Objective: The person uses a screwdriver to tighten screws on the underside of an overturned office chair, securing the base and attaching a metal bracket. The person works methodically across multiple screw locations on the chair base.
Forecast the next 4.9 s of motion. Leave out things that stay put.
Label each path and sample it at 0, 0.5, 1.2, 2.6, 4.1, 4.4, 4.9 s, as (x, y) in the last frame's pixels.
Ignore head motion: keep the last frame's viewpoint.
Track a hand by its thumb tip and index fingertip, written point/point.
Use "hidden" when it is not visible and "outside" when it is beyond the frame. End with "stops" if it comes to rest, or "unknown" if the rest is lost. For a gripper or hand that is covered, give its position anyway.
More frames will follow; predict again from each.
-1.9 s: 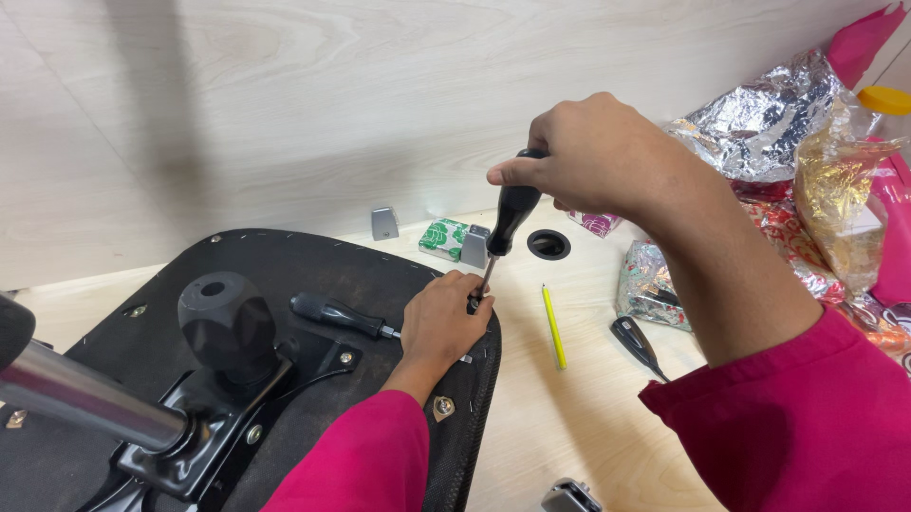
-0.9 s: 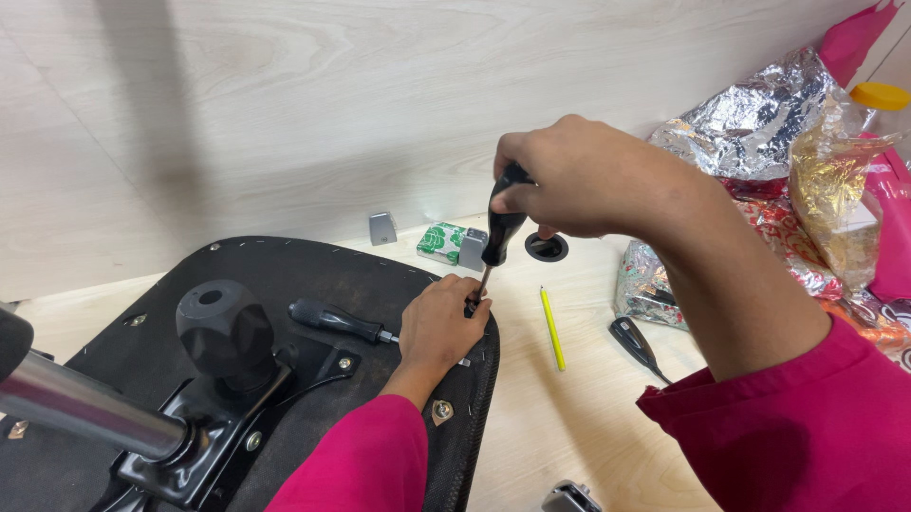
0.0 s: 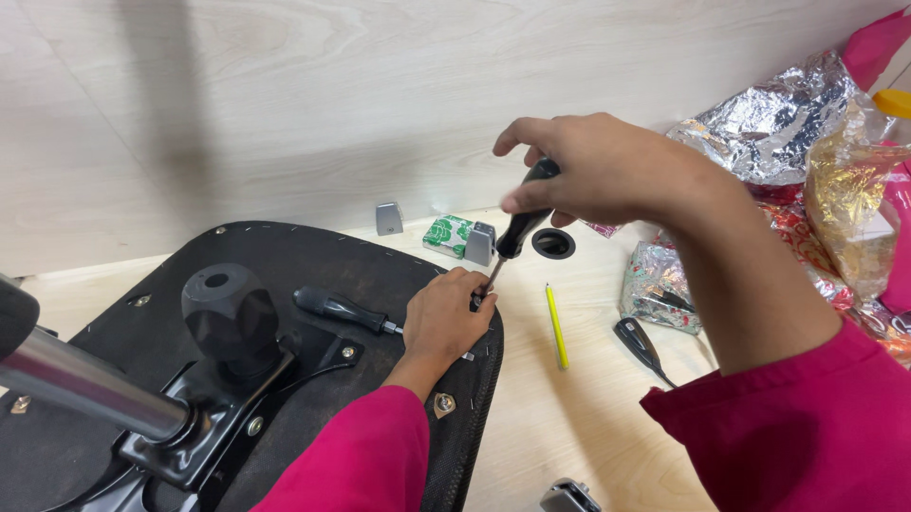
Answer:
black-handled Phillips screwdriver: (517, 230) (510, 223) (503, 227) (508, 224) (557, 286) (552, 287) (552, 259)
right hand: (503, 203)/(512, 156) (491, 163)/(548, 172) (480, 163)/(539, 182) (530, 181)/(516, 157) (530, 205)/(543, 184) (536, 291)/(558, 279) (534, 262)/(557, 247)

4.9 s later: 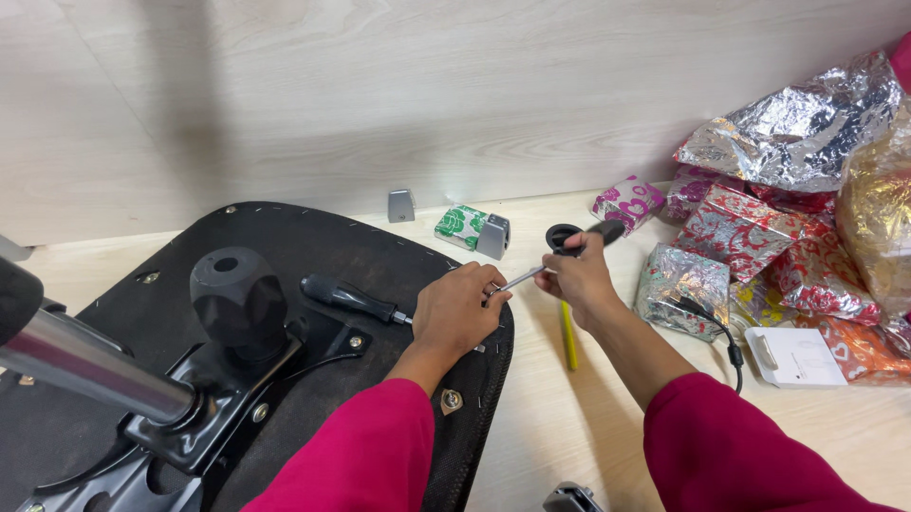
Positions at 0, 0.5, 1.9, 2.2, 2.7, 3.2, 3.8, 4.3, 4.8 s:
black-handled Phillips screwdriver: (564, 256) (548, 201) (530, 216) (529, 212) (527, 211) (522, 215) stops
right hand: (545, 258)/(570, 244) (523, 230)/(540, 194) (549, 185)/(542, 140) (538, 166)/(530, 129) (514, 169)/(570, 164) (546, 175)/(533, 142) (555, 174)/(534, 144) (566, 182)/(533, 150) (542, 184)/(516, 140)

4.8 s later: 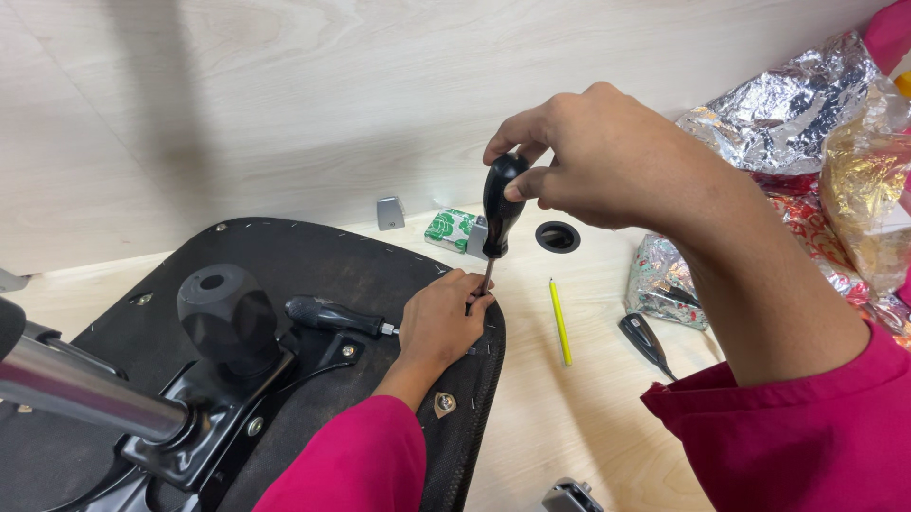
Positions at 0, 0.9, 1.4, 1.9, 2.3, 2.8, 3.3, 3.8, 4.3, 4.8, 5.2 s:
black-handled Phillips screwdriver: (498, 228) (504, 223) (513, 221) (507, 223) (505, 222) (508, 222) (501, 223) (513, 224) stops
right hand: (514, 189)/(486, 147) (523, 186)/(505, 149) (506, 161)/(564, 165) (529, 189)/(516, 150) (489, 173)/(547, 169) (529, 196)/(514, 156) (514, 200)/(501, 161) (529, 197)/(515, 159) (525, 205)/(513, 163) (527, 210)/(521, 169) (530, 212)/(523, 171)

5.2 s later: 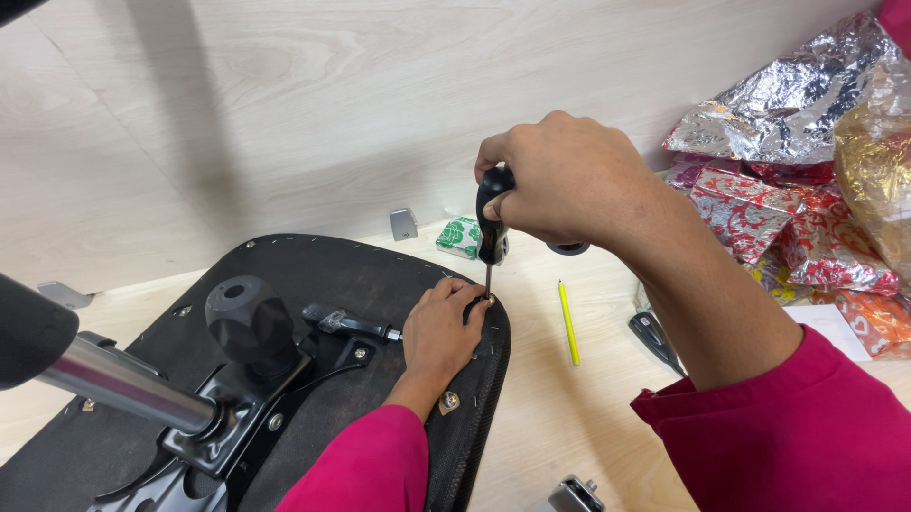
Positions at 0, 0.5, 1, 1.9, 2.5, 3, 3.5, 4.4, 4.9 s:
right hand: (500, 216)/(495, 178) (502, 217)/(498, 179) (496, 218)/(489, 177) (451, 216)/(494, 190) (463, 179)/(507, 151) (440, 187)/(467, 197) (465, 192)/(461, 195) (450, 181)/(475, 184) (492, 199)/(456, 211)

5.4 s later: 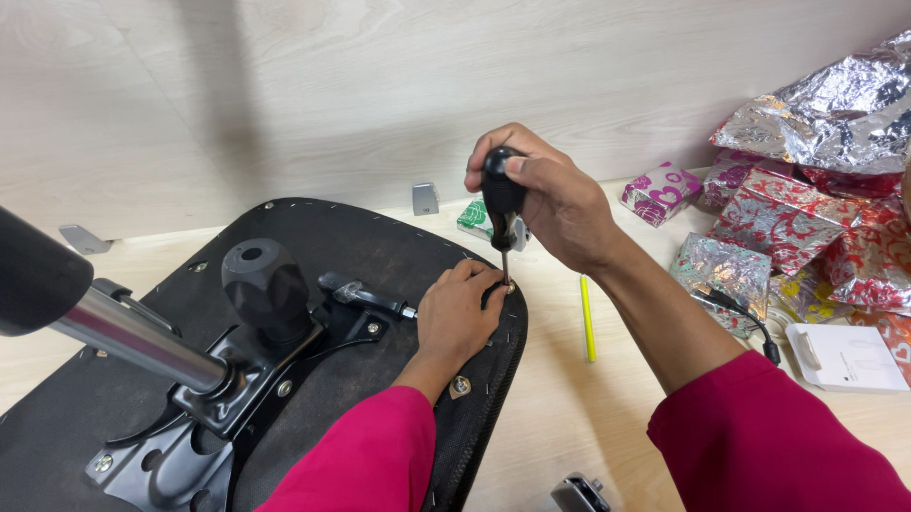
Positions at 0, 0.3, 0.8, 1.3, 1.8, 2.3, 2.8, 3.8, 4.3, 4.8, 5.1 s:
black-handled Phillips screwdriver: (503, 216) (477, 229) (503, 215) (533, 219) (517, 216) (532, 209) (526, 215) stops
left hand: (504, 289)/(502, 279) (505, 289)/(500, 281) (505, 289)/(503, 278) (507, 291)/(506, 279) (506, 289)/(503, 276) (505, 288)/(504, 276) (539, 313)/(492, 261) (534, 306)/(485, 255) stops
right hand: (513, 164)/(476, 163) (445, 197)/(454, 176) (465, 172)/(519, 147) (503, 166)/(513, 156) (503, 176)/(495, 155) (511, 161)/(550, 147) (553, 194)/(526, 156) (504, 176)/(558, 160) (541, 189)/(533, 158) (556, 193)/(541, 153) (503, 181)/(561, 176)

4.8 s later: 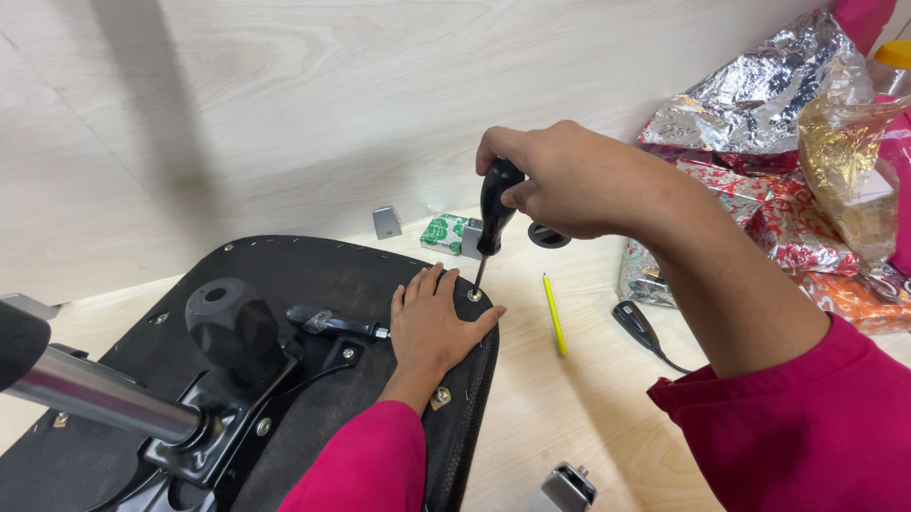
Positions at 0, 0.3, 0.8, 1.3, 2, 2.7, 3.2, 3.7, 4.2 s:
black-handled Phillips screwdriver: (492, 225) (487, 228) (523, 216) (564, 287) (550, 308) (538, 271) (359, 254) (288, 226) (197, 204)
left hand: (504, 313)/(452, 272) (504, 314)/(453, 272) (504, 313)/(454, 273) (505, 311)/(457, 273) (489, 300)/(452, 262) (319, 330)/(243, 310) (286, 307)/(225, 289) (260, 291)/(226, 281) (242, 285)/(210, 291)
right hand: (514, 204)/(496, 170) (464, 198)/(515, 189) (533, 174)/(559, 172) (582, 311)/(599, 295) (557, 346)/(578, 317) (549, 299)/(560, 286) (382, 267)/(383, 236) (284, 214)/(304, 179) (180, 159)/(177, 96)

